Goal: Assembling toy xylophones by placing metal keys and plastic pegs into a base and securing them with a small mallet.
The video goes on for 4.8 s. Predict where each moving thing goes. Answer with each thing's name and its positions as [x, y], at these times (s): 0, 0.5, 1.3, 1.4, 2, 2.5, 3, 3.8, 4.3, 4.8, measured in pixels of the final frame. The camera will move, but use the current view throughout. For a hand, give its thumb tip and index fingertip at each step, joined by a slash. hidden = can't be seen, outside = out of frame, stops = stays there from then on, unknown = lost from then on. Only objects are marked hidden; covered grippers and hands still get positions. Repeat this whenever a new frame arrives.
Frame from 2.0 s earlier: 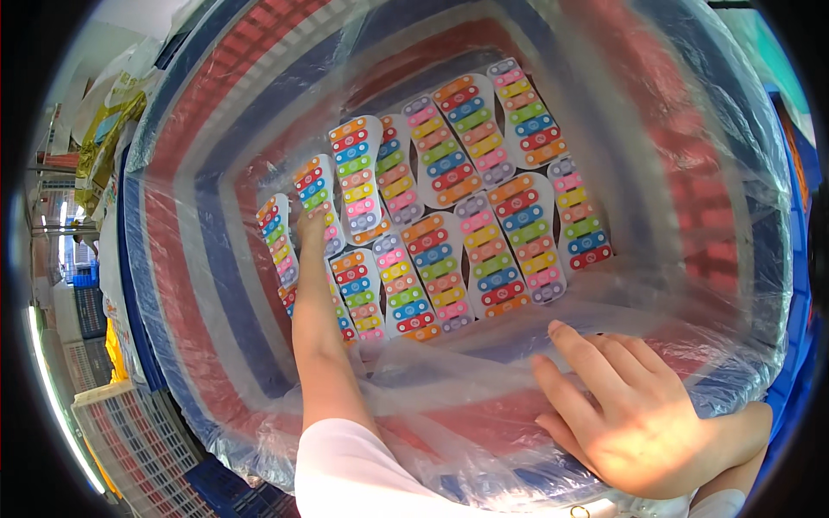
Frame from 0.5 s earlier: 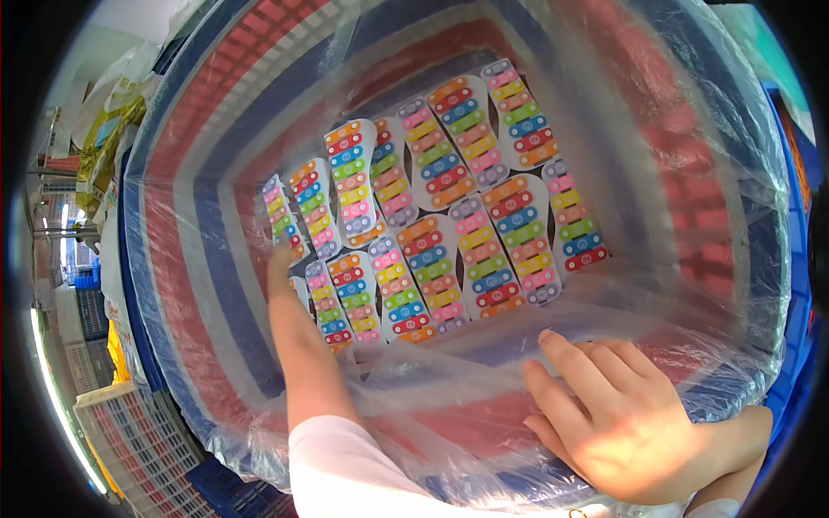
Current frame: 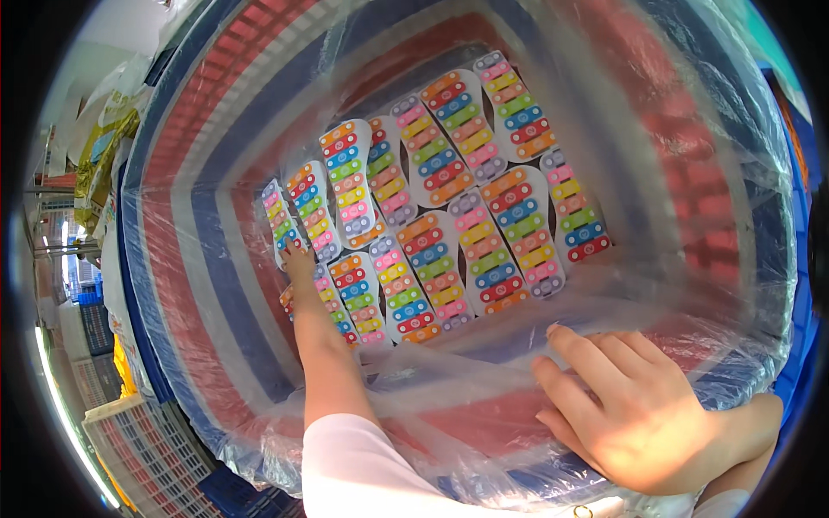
toy xylophone with rainbow keys: [350, 183] [350, 183] [306, 167] [350, 173] [343, 143] [338, 130] [452, 212] [453, 125] [274, 229] [268, 231]
left hand: [311, 250]/[284, 236] [306, 258]/[290, 241] [333, 189]/[295, 172] [340, 189]/[352, 161] [335, 136]/[356, 144] [338, 149]/[341, 132] [378, 217]/[410, 198] [492, 113]/[464, 90] [288, 218]/[254, 227] [298, 261]/[276, 258]
right hand: [554, 424]/[549, 373] [542, 425]/[539, 374] [549, 414]/[545, 365] [552, 414]/[549, 365] [550, 419]/[548, 365] [549, 415]/[548, 366] [591, 376]/[569, 279] [595, 356]/[573, 249] [601, 373]/[569, 310] [593, 381]/[567, 321]

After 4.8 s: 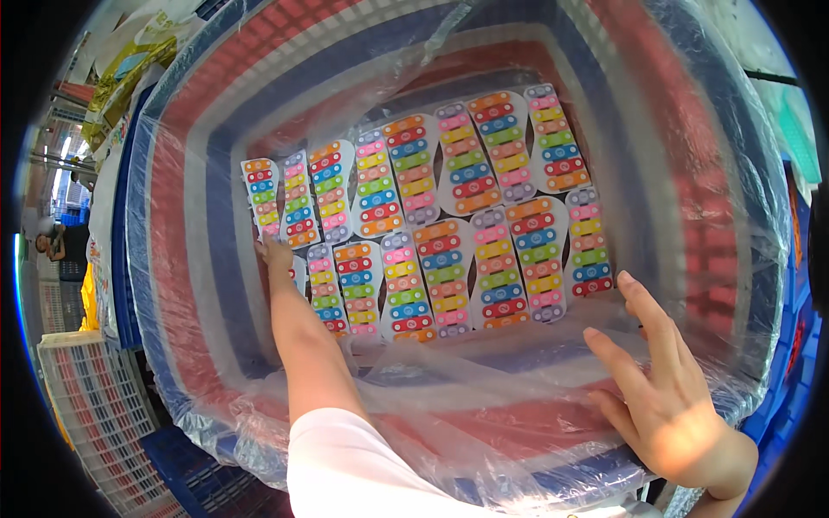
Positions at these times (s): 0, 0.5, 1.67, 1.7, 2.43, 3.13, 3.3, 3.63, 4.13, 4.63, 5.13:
toy xylophone with rainbow keys: [264, 199] [277, 199] [283, 193] [298, 186] [277, 208] [323, 252] stops
toy xylophone with rainbow keys: hidden hidden hidden hidden hidden hidden hidden [782, 315] [753, 274] hidden [445, 60]
left hand: [285, 238]/[263, 230] [278, 238]/[274, 234] [284, 244]/[258, 241] [286, 243]/[261, 240] [259, 249]/[244, 250] [253, 245]/[247, 243] [311, 219]/[297, 225] outside unknown
right hand: [607, 402]/[600, 342] [605, 424]/[600, 363] [599, 433]/[595, 371] [599, 432]/[596, 369] unknown

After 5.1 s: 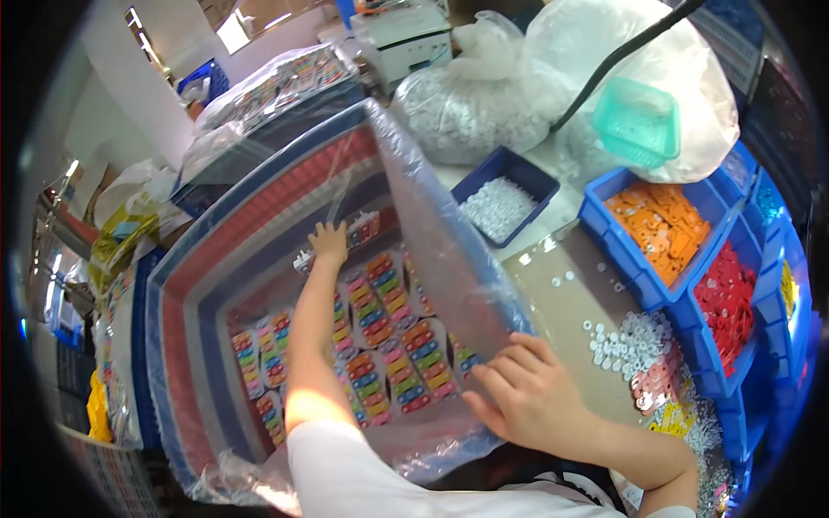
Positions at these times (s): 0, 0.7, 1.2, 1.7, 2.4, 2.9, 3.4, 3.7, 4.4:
toy xylophone with rainbow keys: [339, 241] [373, 256] [383, 246] hidden hidden hidden hidden hidden hidden
white plastic xylophone base: [659, 476] [659, 476] [659, 476] [659, 476] [642, 501] [665, 491] stops
left hand: [343, 245]/[343, 225] [388, 257]/[398, 240] [355, 222]/[349, 206] [725, 385]/[746, 378] [602, 506]/[654, 493] [623, 500]/[666, 456] [620, 344]/[621, 316] [568, 285]/[561, 260] [566, 258]/[565, 250]
right hand: [474, 396]/[482, 375] [475, 404]/[484, 379] [468, 381]/[491, 369] [596, 452]/[614, 437] outside/[656, 508] [644, 513]/[670, 491] [640, 391]/[650, 359] [645, 383]/[652, 358] [599, 301]/[594, 275]

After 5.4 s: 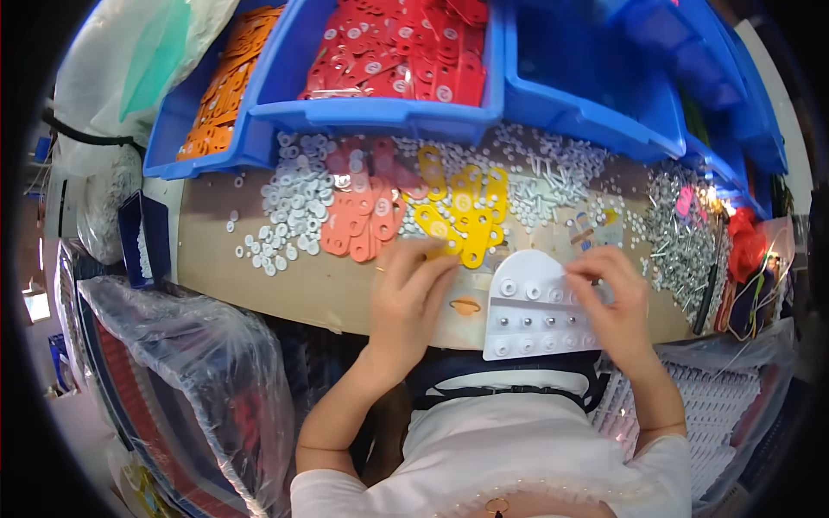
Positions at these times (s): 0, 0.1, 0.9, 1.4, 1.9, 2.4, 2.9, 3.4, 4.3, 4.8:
left hand: [449, 269]/[450, 257] [449, 267]/[451, 252] [488, 353]/[498, 340] [539, 312]/[554, 295] [515, 333]/[549, 309] [511, 339]/[531, 307] [355, 207]/[354, 192] [485, 318]/[490, 303] [518, 362]/[536, 349] [419, 240]/[417, 224]
right hand: [575, 277]/[574, 265] [565, 288]/[564, 278] [575, 338]/[575, 327] [572, 298]/[573, 292] [570, 319]/[575, 302] [564, 294]/[561, 274] [457, 250]/[447, 238] [584, 332]/[585, 323] [558, 357]/[556, 340] [561, 336]/[560, 323]

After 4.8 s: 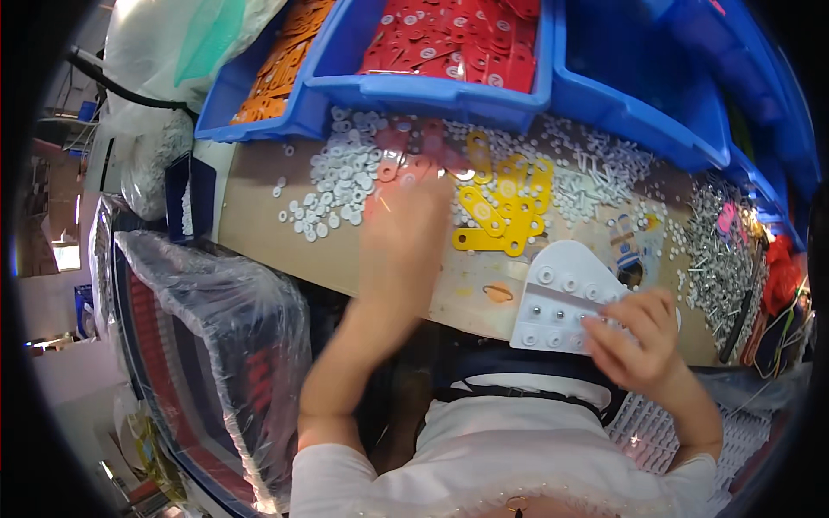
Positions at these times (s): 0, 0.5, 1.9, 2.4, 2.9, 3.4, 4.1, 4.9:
left hand: [456, 223]/[456, 206] [346, 162]/[342, 154] [607, 318]/[624, 304] [583, 324]/[614, 308] [599, 329]/[626, 309] [410, 296]/[410, 278] [476, 296]/[487, 266] [458, 299]/[462, 284]
right hand: [589, 340]/[589, 325] [431, 178]/[414, 165] [635, 318]/[640, 310] [631, 324]/[640, 310] [634, 328]/[645, 317] [654, 313]/[659, 288] [396, 162]/[374, 145] [413, 173]/[400, 156]

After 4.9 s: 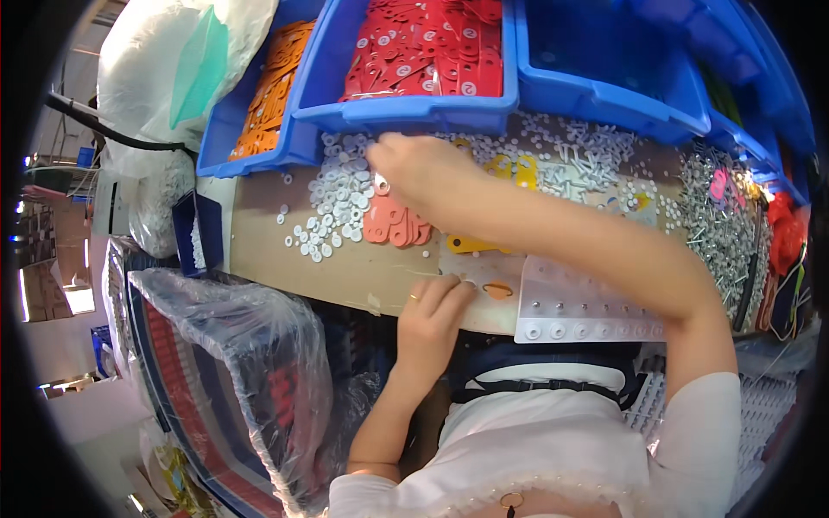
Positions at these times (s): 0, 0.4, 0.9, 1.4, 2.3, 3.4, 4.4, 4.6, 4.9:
left hand: [462, 299]/[464, 284] [510, 301]/[517, 286] [588, 355]/[612, 336] [580, 351]/[600, 338] [380, 219]/[375, 205] [364, 214]/[364, 202] [612, 291]/[624, 277] [642, 298]/[658, 287] [616, 315]/[651, 295]
right hand: [405, 186]/[391, 172] [664, 294]/[660, 286] [627, 342]/[631, 333] [625, 352]/[632, 339] [605, 305]/[606, 283] [420, 183]/[408, 165] [684, 281]/[682, 273] [673, 291]/[670, 285] [669, 301]/[672, 294]

